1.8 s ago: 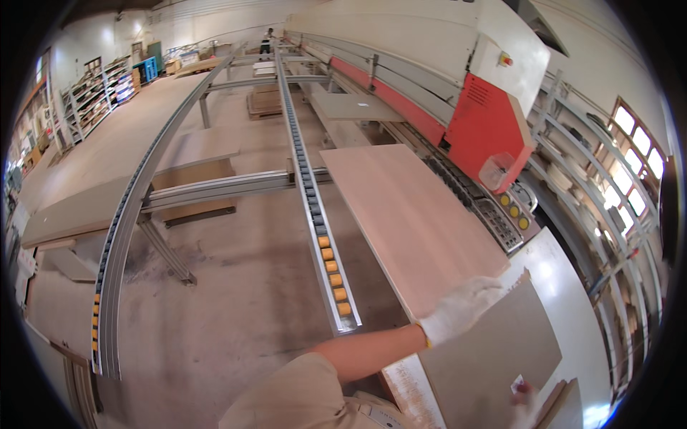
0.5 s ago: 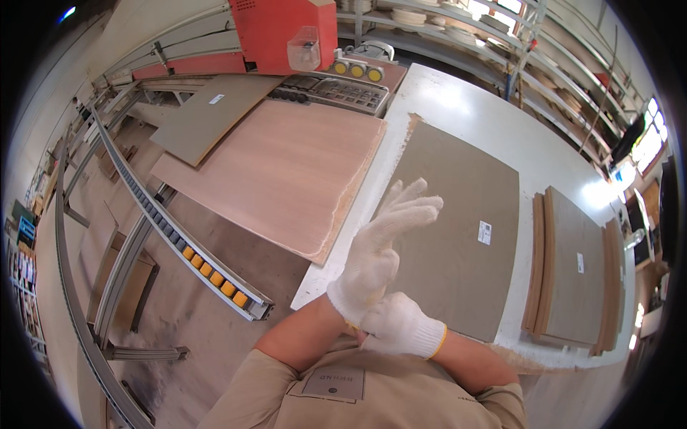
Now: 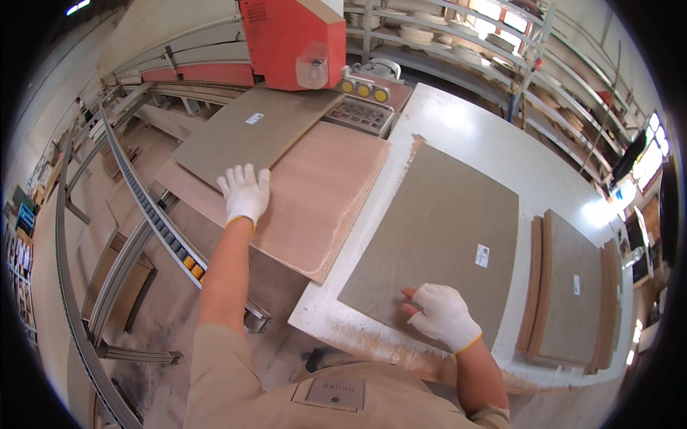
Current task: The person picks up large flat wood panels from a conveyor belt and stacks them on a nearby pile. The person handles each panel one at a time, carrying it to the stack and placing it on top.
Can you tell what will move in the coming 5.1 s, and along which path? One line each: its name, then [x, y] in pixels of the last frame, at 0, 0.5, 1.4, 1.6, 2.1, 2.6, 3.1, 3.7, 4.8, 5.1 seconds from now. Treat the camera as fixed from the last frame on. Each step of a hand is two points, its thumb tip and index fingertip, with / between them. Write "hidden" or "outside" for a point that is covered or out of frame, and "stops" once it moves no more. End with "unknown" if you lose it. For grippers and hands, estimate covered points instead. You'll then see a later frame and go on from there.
grey wood panel with label: [252, 131] [287, 159] [409, 219] [435, 230] [451, 252] stops
grey wood panel with label: hidden hidden hidden hidden hidden [150, 116] [150, 116] [150, 116] [250, 134] [289, 136]
left hand: [271, 173]/[256, 168] [348, 226]/[322, 211] [311, 200]/[298, 211] [345, 233]/[324, 245] [368, 274]/[352, 262] [383, 280]/[372, 254] [384, 267]/[373, 253] [246, 191]/[257, 192] [219, 186]/[216, 181] [252, 185]/[257, 190]
right hand: [412, 308]/[418, 304] [421, 256]/[417, 248] [450, 296]/[447, 299] [487, 307]/[483, 309] [497, 336]/[513, 324] [497, 332]/[508, 323] [489, 334]/[500, 323] [490, 334]/[506, 320] [445, 289]/[465, 265] [357, 246]/[360, 233]

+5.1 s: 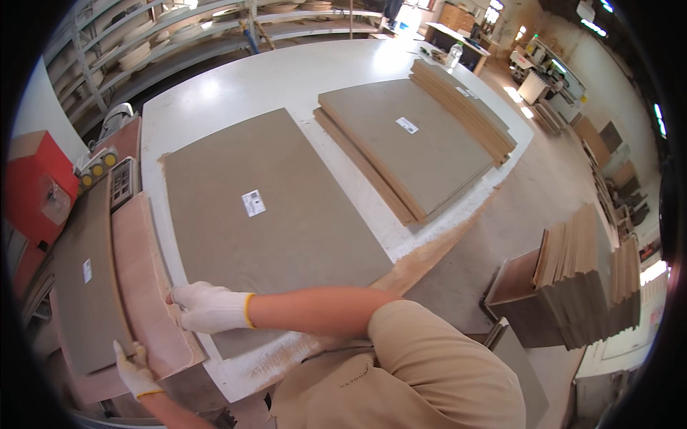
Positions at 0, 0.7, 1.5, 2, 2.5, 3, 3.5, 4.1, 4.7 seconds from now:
grey wood panel with label: [86, 281] [142, 250] [246, 234] [254, 221] stops
left hand: [111, 342]/[119, 340] [148, 338]/[156, 319] [239, 356]/[252, 355] [208, 283]/[188, 273] [206, 275]/[191, 261] [205, 272]/[191, 258] [208, 273]/[189, 259] [202, 278]/[187, 265] [94, 386]/[101, 379]
right hand: [185, 315]/[180, 299] [210, 267]/[203, 258] [388, 234]/[381, 214] [365, 217]/[360, 211] [371, 222]/[364, 219] [365, 222]/[356, 204] [368, 224]/[357, 208] [368, 224]/[358, 212] [373, 223]/[364, 211]

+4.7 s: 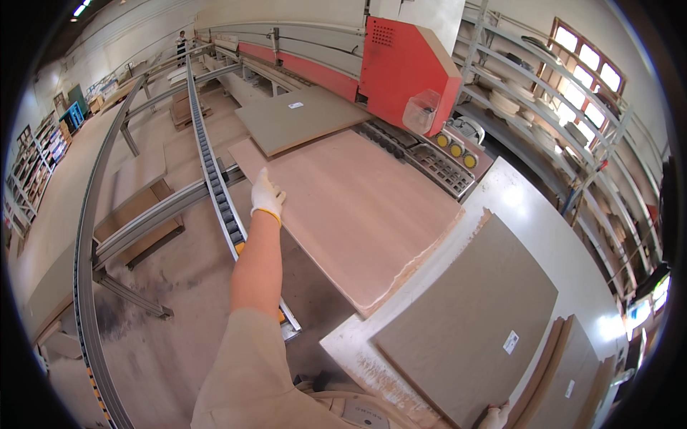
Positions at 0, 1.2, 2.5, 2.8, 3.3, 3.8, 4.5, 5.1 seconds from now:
grey wood panel with label: [301, 118] [386, 196] [474, 320] [462, 319] [459, 323] [442, 353] [399, 397] hidden
left hand: [262, 168]/[266, 175] [382, 259]/[379, 264] [374, 356]/[359, 371] [391, 371]/[365, 354] [399, 392]/[351, 384] [389, 411]/[384, 397] outside unknown
right hand: [493, 407]/[499, 397] [398, 255]/[395, 253] [487, 415]/[491, 415] [541, 300]/[541, 296] [529, 246]/[527, 254] [531, 284]/[532, 283] [491, 301]/[470, 304] unknown

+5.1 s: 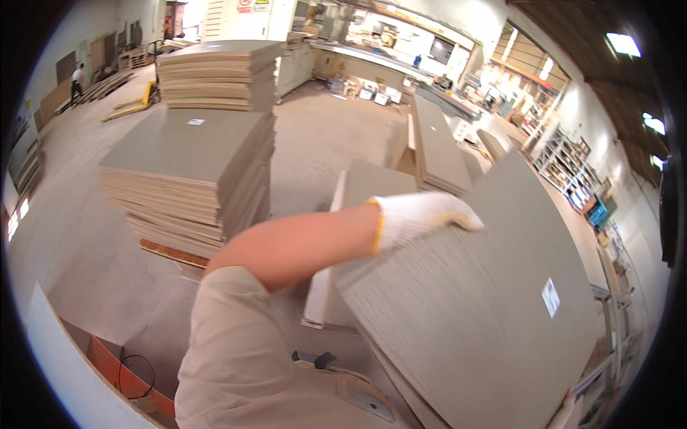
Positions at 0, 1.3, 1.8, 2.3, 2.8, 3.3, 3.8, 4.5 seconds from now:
grey wood panel with label: [488, 306] [179, 159] [154, 131] [159, 134] [172, 128] [172, 128] hidden hidden
left hand: [479, 222]/[478, 234] [118, 132]/[122, 139] [84, 168]/[95, 163] [87, 163]/[95, 162] [74, 205]/[78, 200] [263, 290]/[268, 288] [409, 311]/[410, 307] [471, 263]/[471, 259]
right hand: [571, 370]/[557, 365] [288, 142]/[289, 156] [237, 216]/[278, 209] [250, 204]/[275, 198] [249, 256]/[268, 230] [363, 337]/[383, 313] [491, 359]/[499, 348] [530, 267]/[534, 260]

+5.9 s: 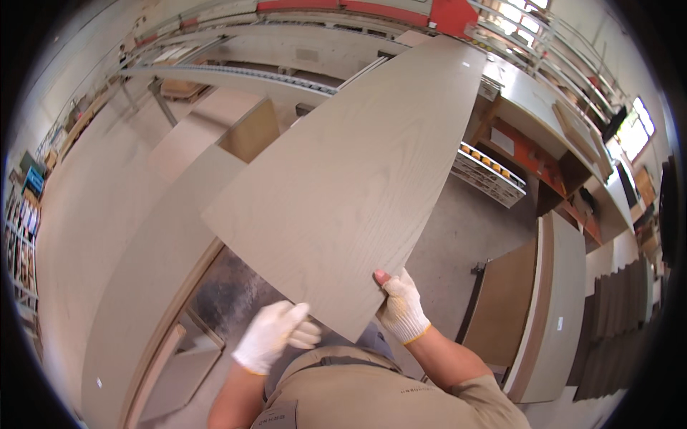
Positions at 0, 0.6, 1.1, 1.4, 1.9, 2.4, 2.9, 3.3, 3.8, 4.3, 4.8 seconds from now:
long grey wood panel: [376, 150] [419, 195] [420, 224] [426, 271] [473, 325] [455, 336] [415, 365] [408, 423] outside outside outside
left hand: [306, 308]/[308, 317] [303, 234]/[316, 238] outside outside [441, 365]/[438, 343] outside [394, 179]/[407, 187] [363, 295]/[377, 302] [332, 416]/[345, 416] outside outside
right hand: [375, 273]/[378, 252] [457, 330]/[460, 313] [527, 390]/[523, 386] outside outside [520, 416]/[511, 414] outside outside unknown

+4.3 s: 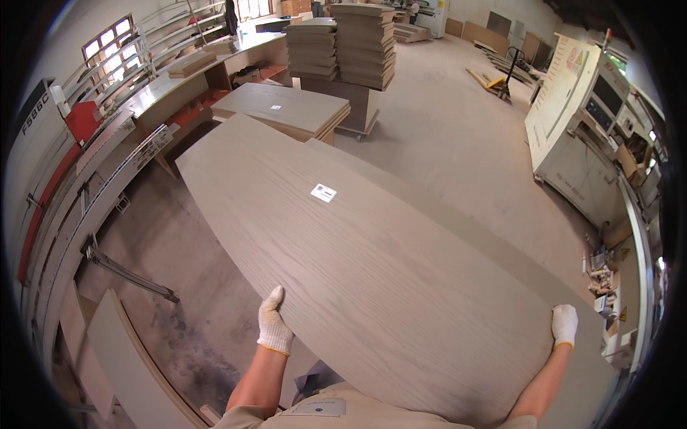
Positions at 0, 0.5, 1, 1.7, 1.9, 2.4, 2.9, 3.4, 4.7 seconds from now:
long grey wood panel: [392, 284] [467, 306] [476, 295] [523, 298] [523, 298] [523, 298] [523, 298] [523, 298] hidden
left hand: [279, 287]/[287, 281] [374, 315]/[376, 307] [408, 314]/[408, 307] [402, 319]/[389, 314] [422, 290]/[414, 272] [449, 305]/[442, 287] [382, 361]/[373, 356] [305, 391]/[306, 394] [177, 412]/[176, 422]
right hand: [556, 306]/[556, 311] [582, 313]/[580, 319] [583, 293]/[581, 298] [524, 308]/[527, 301] [527, 309]/[533, 299] [535, 321]/[542, 310] [533, 293]/[533, 297] [413, 230]/[412, 214] [243, 261]/[247, 247]

